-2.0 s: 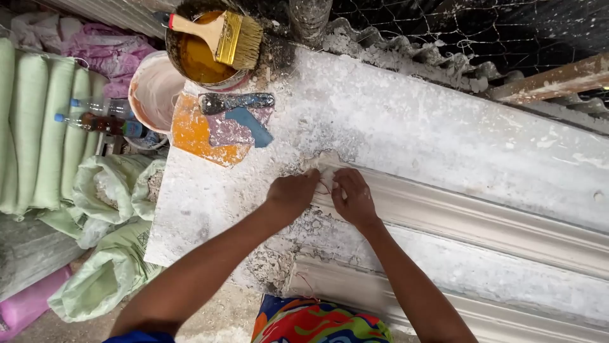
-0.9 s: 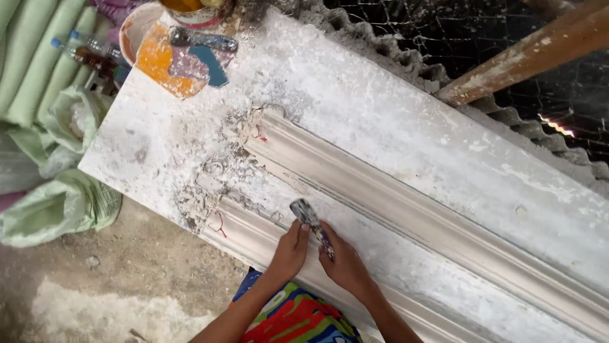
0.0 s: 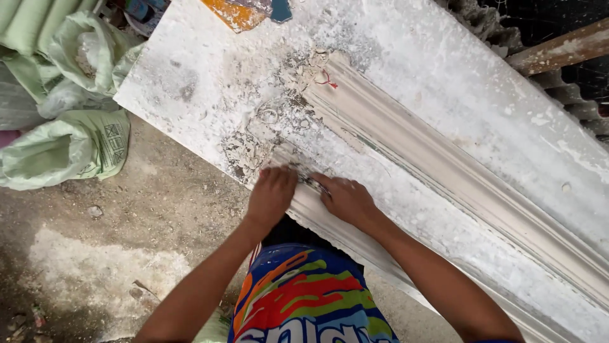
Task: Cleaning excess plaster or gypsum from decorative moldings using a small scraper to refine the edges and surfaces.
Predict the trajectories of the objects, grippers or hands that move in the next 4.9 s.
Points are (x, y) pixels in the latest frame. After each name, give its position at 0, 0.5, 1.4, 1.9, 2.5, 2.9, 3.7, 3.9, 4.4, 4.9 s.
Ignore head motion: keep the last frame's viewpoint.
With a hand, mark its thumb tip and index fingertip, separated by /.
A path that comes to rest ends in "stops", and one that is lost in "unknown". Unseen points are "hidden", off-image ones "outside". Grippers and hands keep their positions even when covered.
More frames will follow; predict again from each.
purple-handled metal scraper: (310, 181) (305, 183) (319, 185) (336, 193) (448, 261) (506, 306) (556, 336) outside outside outside
left hand: (289, 182)/(292, 174) (283, 177)/(284, 174) (304, 197)/(312, 181) (331, 200)/(350, 193) (440, 260)/(455, 256) (499, 305)/(505, 305) (549, 334)/(554, 337) outside outside outside
right hand: (324, 193)/(311, 175) (314, 194)/(302, 177) (343, 254)/(354, 233) (451, 303)/(489, 324) (447, 299)/(495, 325) (452, 317)/(491, 330) outside outside outside outside

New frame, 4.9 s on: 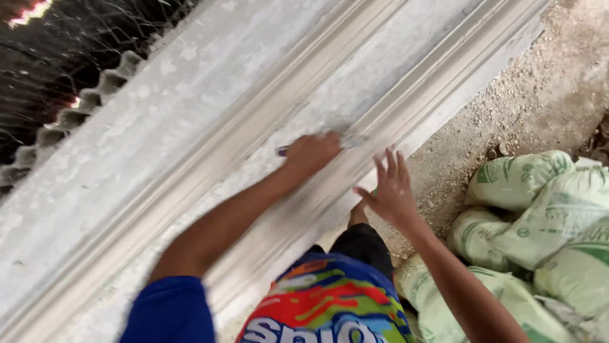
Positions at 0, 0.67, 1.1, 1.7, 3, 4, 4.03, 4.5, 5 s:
purple-handled metal scraper: (328, 144) (411, 70) (480, 5) outside outside outside outside outside outside
left hand: (331, 148)/(334, 141) (415, 71)/(414, 68) (484, 4)/(482, 1) outside outside outside outside outside outside
right hand: (351, 190)/(377, 157) (432, 101)/(469, 63) outside outside outside outside outside outside outside

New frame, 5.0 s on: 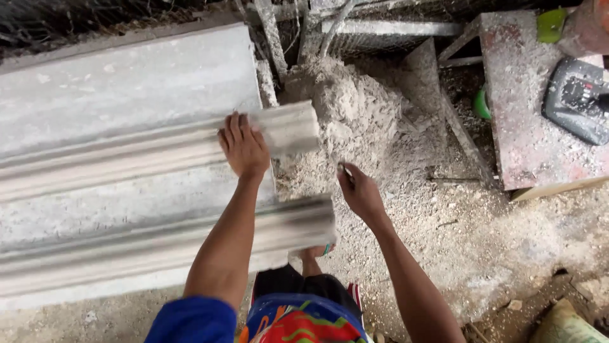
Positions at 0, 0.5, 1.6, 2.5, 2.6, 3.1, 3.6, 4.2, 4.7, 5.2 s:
purple-handled metal scraper: (344, 170) (349, 173) (331, 128) (325, 144) (347, 128) (209, 253) outside outside outside outside
left hand: (255, 127)/(246, 115) (254, 127)/(248, 116) (255, 128)/(249, 118) (257, 130)/(250, 117) (259, 132)/(250, 119) outside/(143, 330) outside outside outside outside
right hand: (334, 174)/(336, 167) (354, 188)/(354, 178) (333, 141)/(333, 138) (331, 151)/(330, 163) (348, 137)/(341, 149) (214, 263)/(217, 270) outside outside outside outside

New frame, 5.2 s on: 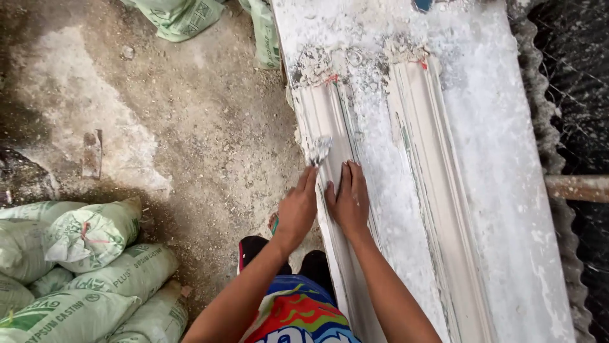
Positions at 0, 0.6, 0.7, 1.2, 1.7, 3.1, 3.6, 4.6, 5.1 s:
purple-handled metal scraper: (316, 157) (311, 128) (314, 137) (304, 108) (290, 149) (324, 176) (335, 208) outside (357, 324)
left hand: (310, 193)/(317, 168) (305, 159)/(307, 139) (307, 169)/(310, 149) (304, 127)/(302, 112) (287, 171)/(282, 156) (297, 159)/(306, 167) (310, 191)/(319, 199) outside (334, 311)/(338, 312)
right hand: (331, 181)/(343, 163) (329, 182)/(343, 163) (329, 180)/(343, 161) (329, 183)/(343, 163) (332, 179)/(348, 159) (294, 291)/(303, 305) (313, 304)/(319, 315) outside outside

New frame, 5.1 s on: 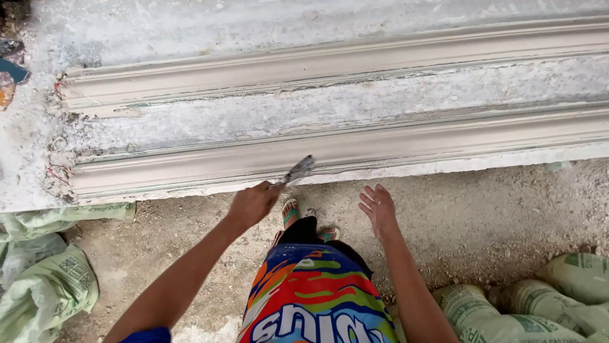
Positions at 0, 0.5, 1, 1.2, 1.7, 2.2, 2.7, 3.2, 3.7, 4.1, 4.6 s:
purple-handled metal scraper: (293, 174) (401, 161) (453, 154) (513, 150) (537, 147) outside outside outside outside outside outside
left hand: (274, 196)/(281, 191) (386, 184)/(396, 177) (434, 175)/(442, 169) (496, 170)/(504, 162) (520, 169)/(516, 167) outside outside outside outside outside outside
right hand: (378, 188)/(378, 186) (386, 190)/(388, 190) (458, 194)/(447, 192) (506, 192)/(489, 189) outside/(582, 191) outside outside outside outside outside outside

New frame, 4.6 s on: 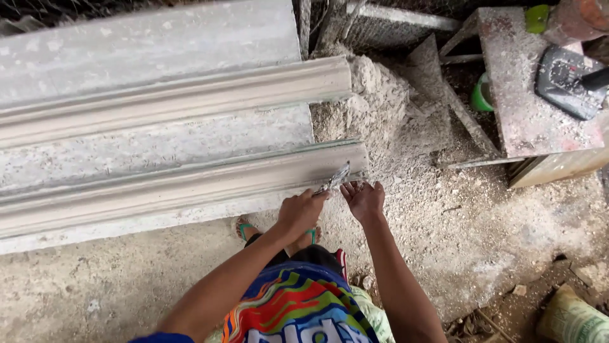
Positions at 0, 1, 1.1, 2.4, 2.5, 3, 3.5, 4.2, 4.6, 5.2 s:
purple-handled metal scraper: (332, 182) (120, 295) (92, 315) outside outside outside outside outside outside outside
left hand: (320, 206)/(328, 197) (129, 305)/(119, 297) (103, 320)/(94, 315) outside outside outside outside outside outside outside
right hand: (378, 181)/(360, 179) (232, 249)/(229, 247) (171, 270)/(175, 266) outside outside outside outside outside outside outside

